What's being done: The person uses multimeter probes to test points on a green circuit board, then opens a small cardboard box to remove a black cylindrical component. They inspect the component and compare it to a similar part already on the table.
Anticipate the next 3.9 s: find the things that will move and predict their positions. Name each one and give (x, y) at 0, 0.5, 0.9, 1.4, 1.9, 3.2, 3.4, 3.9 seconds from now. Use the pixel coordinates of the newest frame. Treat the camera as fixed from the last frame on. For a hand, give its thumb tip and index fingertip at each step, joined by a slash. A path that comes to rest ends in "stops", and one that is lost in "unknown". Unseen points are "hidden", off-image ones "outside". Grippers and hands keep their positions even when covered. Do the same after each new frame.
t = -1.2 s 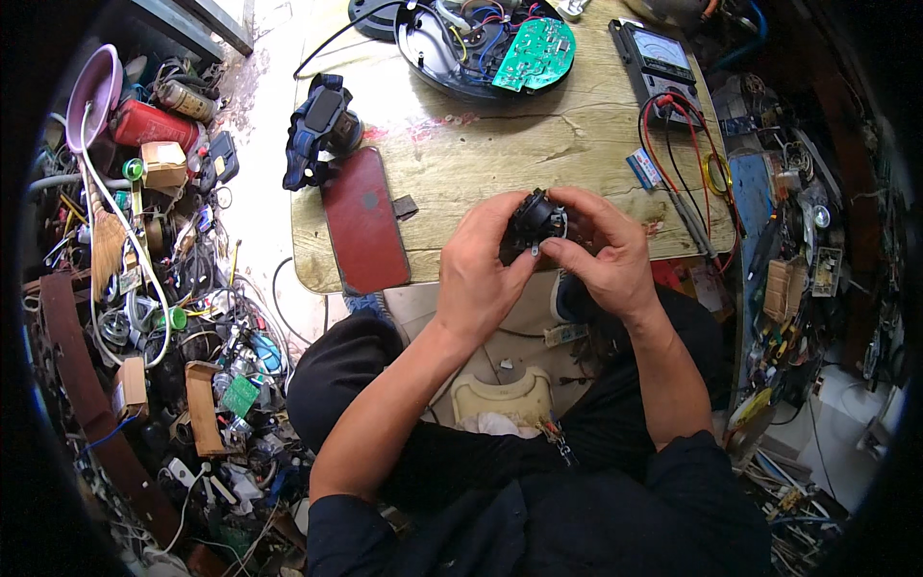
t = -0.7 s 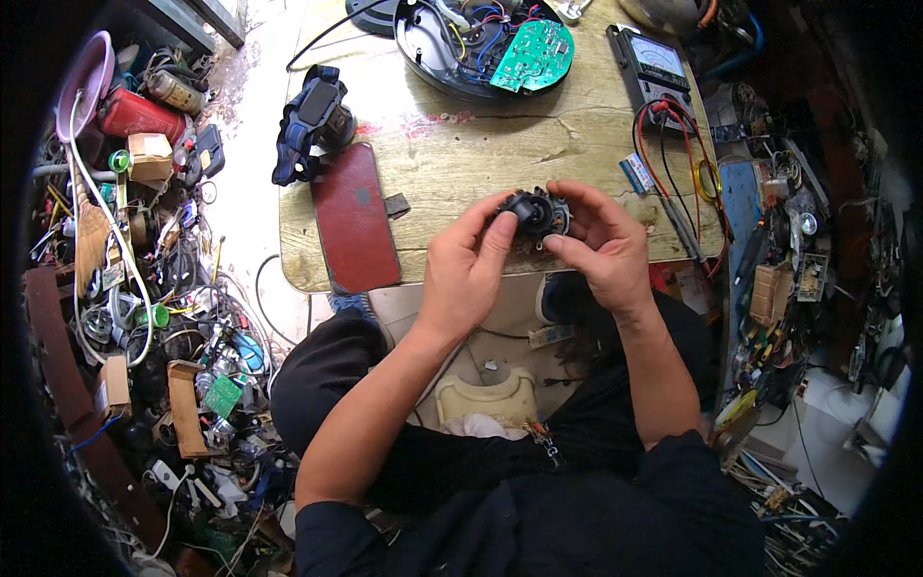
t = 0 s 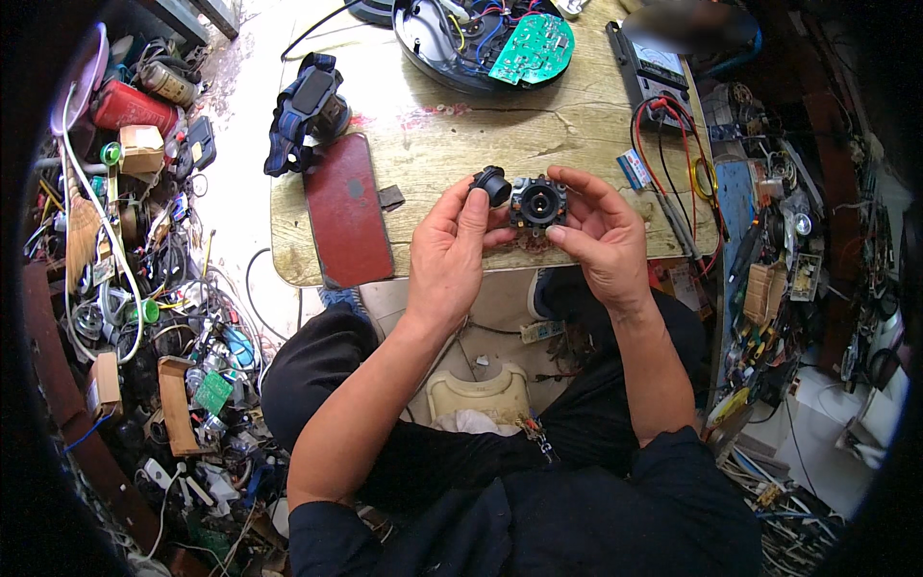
headlamp with blue straps: (306, 114) (306, 114) (306, 114) (306, 114) (306, 114) (306, 114) (304, 124) (329, 54)
phone in red flip case: (346, 211) (346, 211) (346, 211) (346, 211) (346, 211) (346, 211) (332, 199) (300, 158)
left hand: (476, 190)/(495, 179) (454, 181)/(490, 182) (456, 180)/(491, 182) (461, 179)/(488, 184) (487, 185)/(491, 191) (407, 229)/(380, 196) (392, 231)/(372, 191) (339, 199)/(336, 163)
right hand: (552, 232)/(561, 170) (556, 230)/(565, 169) (555, 232)/(563, 169) (547, 231)/(553, 177) (560, 217)/(567, 174) (505, 197)/(499, 151) (337, 120)/(287, 95) (353, 40)/(320, 15)

